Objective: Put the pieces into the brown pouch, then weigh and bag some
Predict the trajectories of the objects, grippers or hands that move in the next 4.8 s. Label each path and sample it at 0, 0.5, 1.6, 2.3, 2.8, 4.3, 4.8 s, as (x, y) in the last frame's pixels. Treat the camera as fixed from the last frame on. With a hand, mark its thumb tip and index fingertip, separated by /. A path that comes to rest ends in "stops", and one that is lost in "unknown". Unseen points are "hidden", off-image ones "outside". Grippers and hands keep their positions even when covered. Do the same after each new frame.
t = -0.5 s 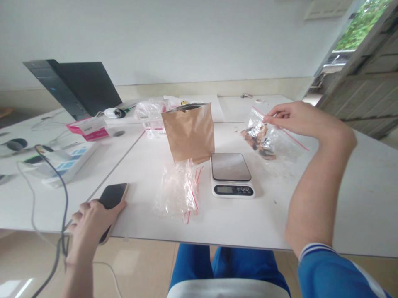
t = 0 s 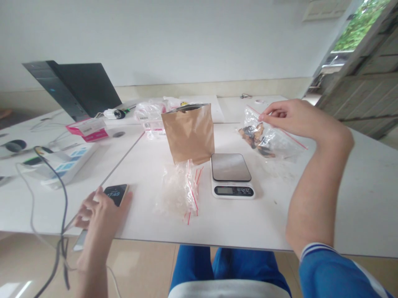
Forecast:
larger clear zip bag with red seal: (270, 137) (208, 163) (207, 153) (182, 171) (175, 174) (183, 186) (183, 186)
bunch of dark and tan dried pieces: hidden hidden (202, 153) (181, 170) (183, 167) (193, 84) (189, 103)
bunch of dark dried peel pieces: hidden hidden (216, 154) (188, 187) (178, 191) (181, 195) (181, 195)
left hand: (129, 188)/(99, 187) (192, 160)/(200, 164) (185, 167)/(191, 182) (168, 169)/(186, 167) (159, 171)/(171, 172) (106, 193)/(99, 193) (101, 186)/(105, 194)
right hand: (261, 119)/(261, 123) (188, 148)/(194, 158) (211, 129)/(207, 129) (192, 159)/(193, 167) (175, 183)/(166, 164) (199, 85)/(193, 77) (195, 100)/(185, 100)

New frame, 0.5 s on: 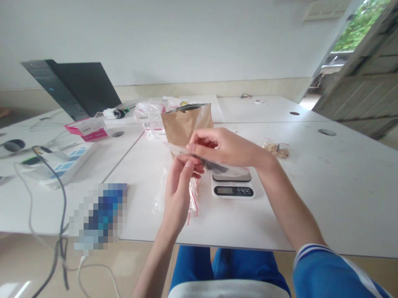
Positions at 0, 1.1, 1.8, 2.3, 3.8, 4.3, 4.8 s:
larger clear zip bag with red seal: (208, 163) (207, 154) (181, 171) (175, 175) (182, 187) stops
bunch of dark and tan dried pieces: hidden (202, 153) (180, 170) (183, 167) (193, 84) (189, 102) (186, 108)
bunch of dark dried peel pieces: hidden (217, 154) (188, 187) (177, 192) (181, 195) stops
left hand: (192, 160)/(200, 164) (185, 167)/(191, 182) (168, 169)/(186, 167) (158, 171)/(171, 172) (105, 193)/(98, 193) (100, 186)/(104, 195) (104, 199)/(103, 193)
right hand: (188, 148)/(194, 158) (211, 128)/(207, 129) (192, 159)/(193, 167) (175, 184)/(166, 165) (199, 85)/(193, 77) (194, 99)/(185, 100) (191, 107)/(180, 112)

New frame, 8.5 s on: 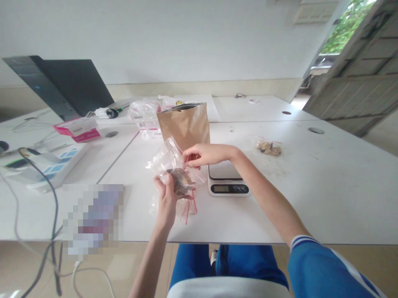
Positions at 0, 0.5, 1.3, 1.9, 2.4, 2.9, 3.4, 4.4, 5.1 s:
larger clear zip bag with red seal: (177, 171) (176, 170) (182, 175) (186, 169) (183, 170) (179, 172) stops
bunch of dark dried peel pieces: (181, 181) (186, 175) (192, 178) (198, 168) (190, 165) (192, 152) (195, 88) (179, 105) (170, 113)
left hand: (172, 173)/(169, 177) (178, 173)/(179, 180) (185, 182)/(189, 174) (187, 181)/(186, 169) (185, 178)/(184, 173) (180, 180)/(179, 173) (180, 181)/(180, 177) stops
right hand: (187, 167)/(186, 169) (186, 183)/(179, 173) (198, 192)/(189, 183) (200, 182)/(194, 173) (191, 177)/(187, 170) (192, 158)/(188, 156) (191, 92)/(191, 89) (182, 112)/(176, 111) (163, 109)/(179, 120)

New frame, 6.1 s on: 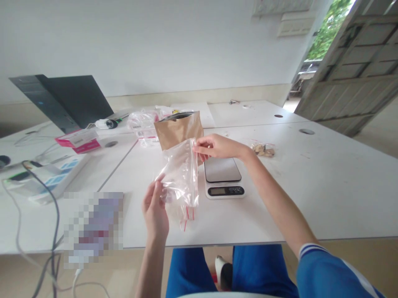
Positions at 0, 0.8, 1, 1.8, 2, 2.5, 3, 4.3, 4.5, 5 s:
larger clear zip bag with red seal: (178, 174) (163, 183) (179, 197) stops
smaller clear zip bag with red seal: (263, 150) (263, 150) (263, 150) (263, 150) (263, 150) (263, 150) (266, 150) (261, 139) (237, 121) (221, 137)
left hand: (161, 182)/(163, 175) (154, 197)/(137, 189) (159, 187)/(143, 173) (191, 207)/(194, 190) (190, 206)/(193, 190) (188, 206)/(190, 191) (185, 185)/(184, 181) (189, 116)/(192, 105) (200, 102)/(206, 108) (206, 126)/(207, 132)
right hand: (193, 152)/(199, 159) (198, 167)/(199, 171) (217, 159)/(218, 157) (232, 193)/(250, 193) (232, 194)/(248, 193) (230, 195)/(246, 191) (250, 147)/(249, 150) (257, 139)/(260, 134) (240, 123)/(237, 115) (211, 124)/(204, 131)

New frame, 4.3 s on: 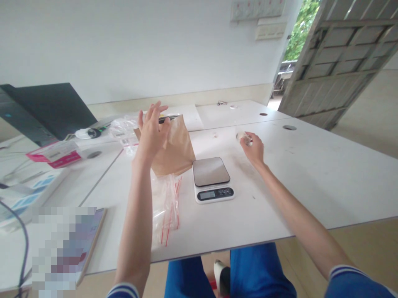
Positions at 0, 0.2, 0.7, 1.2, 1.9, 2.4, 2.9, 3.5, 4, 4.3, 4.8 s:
smaller clear zip bag with red seal: (245, 138) (217, 123) (196, 143) (188, 167) (169, 180) (172, 186) (167, 192) (173, 181) (180, 178) (186, 182) (200, 186)
bunch of brown dried mushrooms: hidden hidden hidden hidden hidden hidden hidden hidden hidden (187, 172) (194, 183)
round pale dried mushroom: hidden hidden hidden hidden hidden hidden hidden hidden hidden (198, 186) (212, 195)
left hand: (169, 121)/(172, 110) (176, 107)/(183, 112) (185, 131)/(186, 137) (195, 162)/(171, 163) (181, 178)/(179, 183) (172, 174)/(173, 179) (170, 171)/(171, 175) (178, 163)/(177, 169) (173, 171)/(171, 181) (163, 184)/(166, 195) (178, 176)/(188, 167)
right hand: (242, 139)/(244, 133) (221, 126)/(218, 117) (186, 129)/(182, 136) (172, 156)/(189, 159) (173, 179)/(177, 178) (166, 172)/(180, 173) (162, 172)/(177, 176) (171, 161)/(181, 169) (194, 154)/(203, 154) (199, 147)/(212, 152) (204, 160)/(218, 160)

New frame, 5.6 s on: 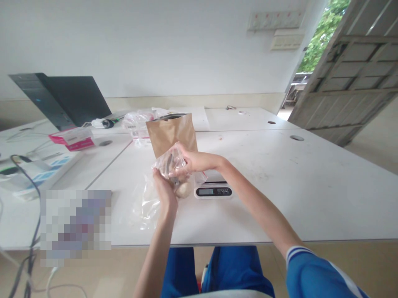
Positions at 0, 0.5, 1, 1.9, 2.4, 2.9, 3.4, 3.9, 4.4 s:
smaller clear zip bag with red seal: (178, 171) (179, 178) (179, 178) (179, 179) (178, 180) (177, 180) (175, 184) (181, 180) (177, 169)
bunch of brown dried mushrooms: (176, 174) (181, 176) (181, 162) (167, 109) (164, 120) (167, 117) (167, 117) (167, 117) hidden
round pale dried mushroom: (183, 190) (185, 195) (182, 193) (183, 195) (183, 195) (183, 195) (181, 157) (178, 102) (168, 116)
left hand: (157, 166)/(172, 158) (164, 175)/(174, 170) stops
right hand: (170, 177)/(169, 157) (176, 196)/(170, 181) (181, 172)/(178, 157) (167, 119)/(163, 99) (163, 115)/(164, 122) (185, 168)/(183, 175) unknown

